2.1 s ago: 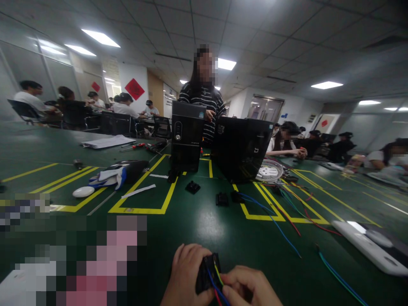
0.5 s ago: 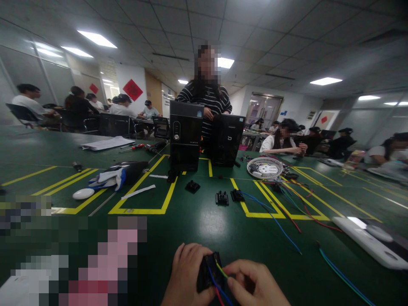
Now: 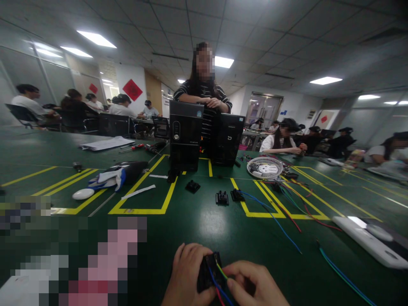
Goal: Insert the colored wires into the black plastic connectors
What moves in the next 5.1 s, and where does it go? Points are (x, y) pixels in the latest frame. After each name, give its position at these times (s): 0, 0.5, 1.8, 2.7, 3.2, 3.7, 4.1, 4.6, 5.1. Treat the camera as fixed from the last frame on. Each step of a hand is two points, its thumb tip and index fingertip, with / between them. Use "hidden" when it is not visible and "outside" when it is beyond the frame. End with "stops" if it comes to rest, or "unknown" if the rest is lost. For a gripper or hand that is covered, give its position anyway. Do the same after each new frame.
right hand: (227, 281)/(220, 278) (225, 287)/(219, 284) (228, 282)/(222, 282) (228, 286)/(222, 287) (231, 280)/(225, 282) (224, 283)/(220, 283) (226, 287)/(220, 286) (233, 278)/(226, 281) (224, 285)/(220, 290)

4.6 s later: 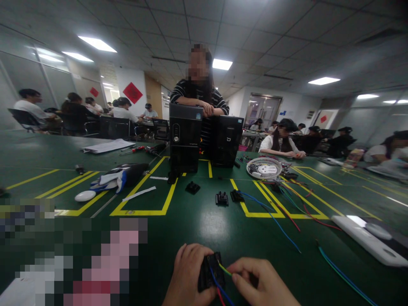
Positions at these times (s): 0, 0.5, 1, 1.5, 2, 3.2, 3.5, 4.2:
right hand: (233, 276)/(226, 280) (224, 283)/(220, 289) (232, 276)/(225, 279) (229, 286)/(224, 292) (227, 286)/(221, 288) (226, 289)/(221, 294) (231, 286)/(224, 286) (226, 285)/(221, 288)

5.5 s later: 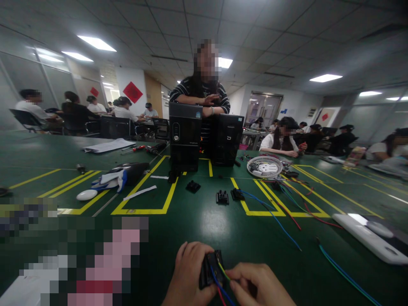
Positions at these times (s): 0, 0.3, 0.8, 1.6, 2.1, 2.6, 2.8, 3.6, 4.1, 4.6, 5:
right hand: (232, 287)/(226, 292) (235, 277)/(230, 283) (227, 284)/(222, 288) (234, 292)/(226, 289) (232, 287)/(232, 294) (232, 291)/(230, 299) (232, 290)/(230, 298) (232, 286)/(223, 286) (230, 286)/(223, 289) (231, 280)/(223, 281) (227, 288)/(222, 294)

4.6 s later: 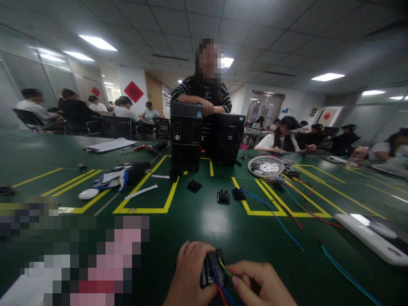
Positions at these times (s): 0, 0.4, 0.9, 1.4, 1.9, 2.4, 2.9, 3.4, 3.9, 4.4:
right hand: (232, 279)/(224, 280) (229, 287)/(224, 294) (236, 276)/(228, 277) (230, 287)/(224, 285) (233, 276)/(228, 281) (235, 282)/(231, 292) (233, 281)/(224, 281) (236, 282)/(227, 287) (230, 283)/(222, 284) (227, 287)/(225, 294)

